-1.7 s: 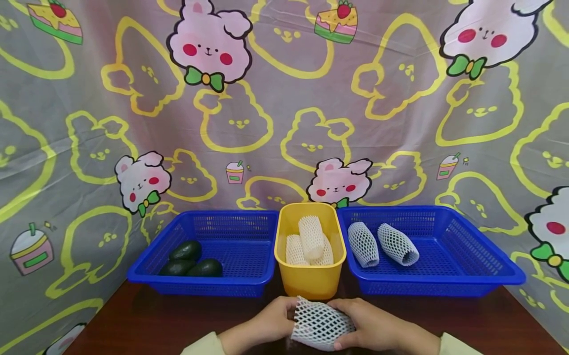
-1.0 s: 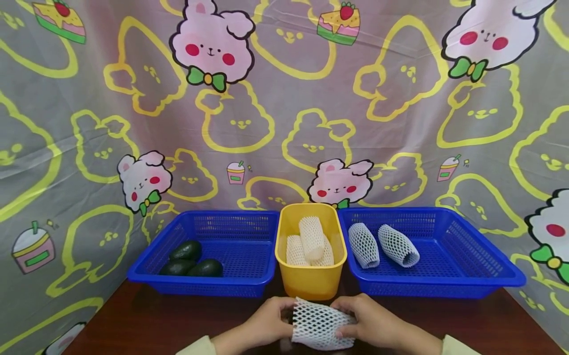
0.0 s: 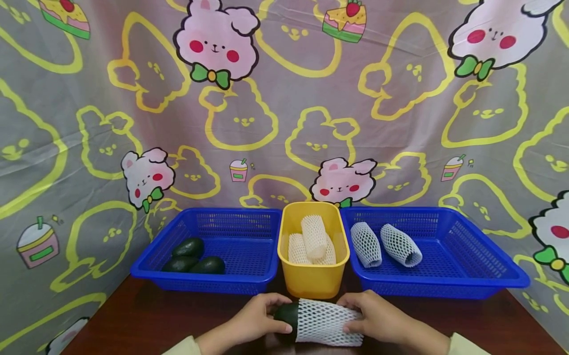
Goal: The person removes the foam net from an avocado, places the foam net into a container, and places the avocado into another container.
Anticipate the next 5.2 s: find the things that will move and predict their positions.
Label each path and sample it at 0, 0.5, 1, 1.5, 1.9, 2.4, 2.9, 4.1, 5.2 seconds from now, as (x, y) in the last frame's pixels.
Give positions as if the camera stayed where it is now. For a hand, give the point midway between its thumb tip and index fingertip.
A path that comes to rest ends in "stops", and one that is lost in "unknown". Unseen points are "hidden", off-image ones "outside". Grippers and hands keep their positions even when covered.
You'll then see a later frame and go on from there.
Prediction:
dark green avocado: (296, 318) (296, 318) (295, 318) (290, 314) (283, 312) (276, 311) stops
white foam net sleeve: (328, 322) (326, 323) (325, 323) (327, 322) (335, 317) (337, 299) (317, 254) (300, 230) (297, 234)
left hand: (292, 318) (293, 319) (293, 320) (287, 314) (278, 311) (272, 309) stops
right hand: (338, 323) (328, 324) (328, 326) (333, 322) (340, 317) (344, 298) (327, 257) (303, 231) (300, 238)

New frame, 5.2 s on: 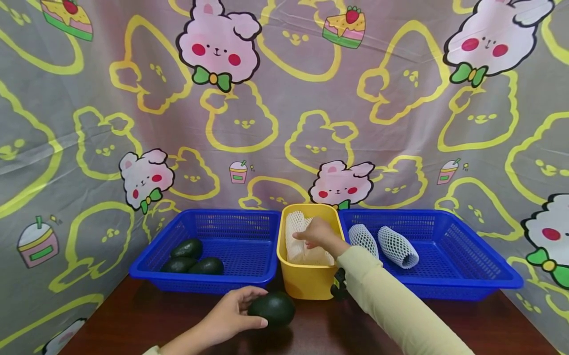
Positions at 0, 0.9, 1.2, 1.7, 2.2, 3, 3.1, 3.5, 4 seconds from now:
dark green avocado: (271, 310) (261, 291) (250, 276) (234, 253) (220, 241) (212, 234) (212, 235) (216, 238) (215, 245)
left hand: (267, 308) (255, 290) (243, 276) (228, 253) (215, 239) (210, 234) (210, 234) (213, 239) (213, 243)
right hand: (299, 239) (301, 230) (298, 237) (285, 260) (270, 283) (264, 284) stops

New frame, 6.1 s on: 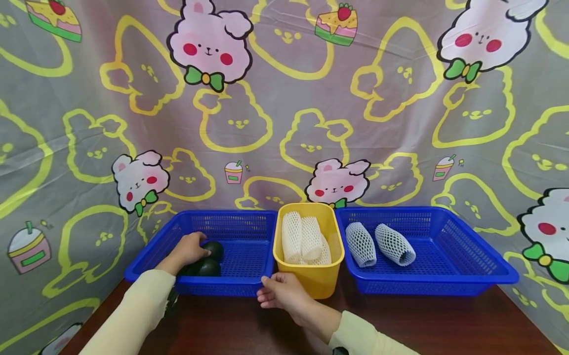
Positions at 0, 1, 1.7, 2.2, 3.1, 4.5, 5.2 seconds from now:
left hand: (205, 247) (217, 240) (260, 258) (301, 286) (355, 289) (361, 278) (361, 279)
right hand: (261, 285) (283, 286) (328, 264) (359, 242) (389, 228) (392, 237) (391, 243)

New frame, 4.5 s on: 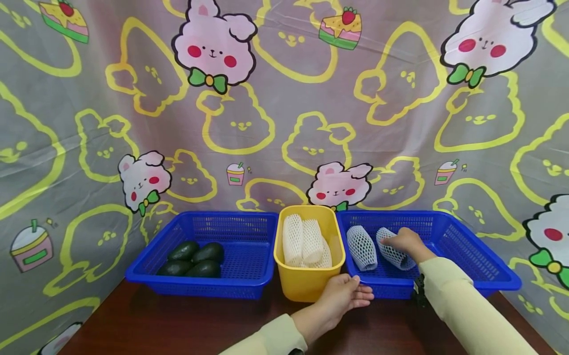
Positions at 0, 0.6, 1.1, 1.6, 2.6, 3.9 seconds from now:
left hand: (362, 281) (362, 282) (362, 282) (362, 283) (362, 283) (351, 296)

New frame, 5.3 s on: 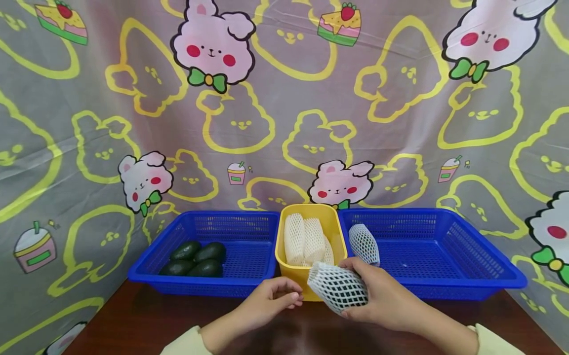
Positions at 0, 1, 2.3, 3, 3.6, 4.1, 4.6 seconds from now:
dark green avocado: (342, 289) (318, 326) (314, 325) (319, 323) stops
white foam net sleeve: (339, 288) (316, 325) (312, 324) (316, 323) stops
left hand: (300, 296) (287, 310) (295, 321) (294, 324) (300, 321) (309, 324) (310, 326)
right hand: (337, 292) (318, 330) (312, 326) (324, 327) stops

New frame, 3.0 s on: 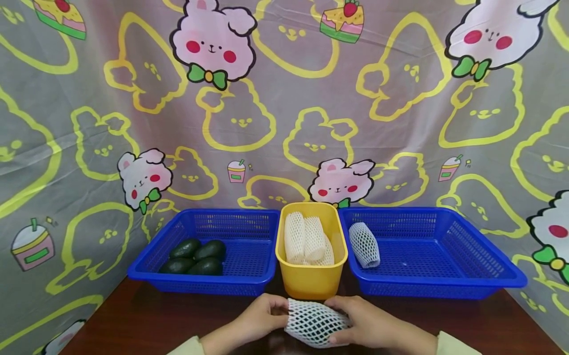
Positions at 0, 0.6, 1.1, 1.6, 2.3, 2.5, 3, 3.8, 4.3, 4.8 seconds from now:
dark green avocado: (319, 322) (322, 323) (325, 324) (323, 324) (312, 320) (307, 319) (294, 314) (291, 317) stops
left hand: (294, 322) (300, 320) (309, 323) (310, 324) (302, 321) (296, 319) (287, 314) stops
right hand: (324, 326) (327, 328) (327, 329) (327, 330) (330, 326) (331, 324) (336, 319) (331, 320) (330, 323) (336, 324)

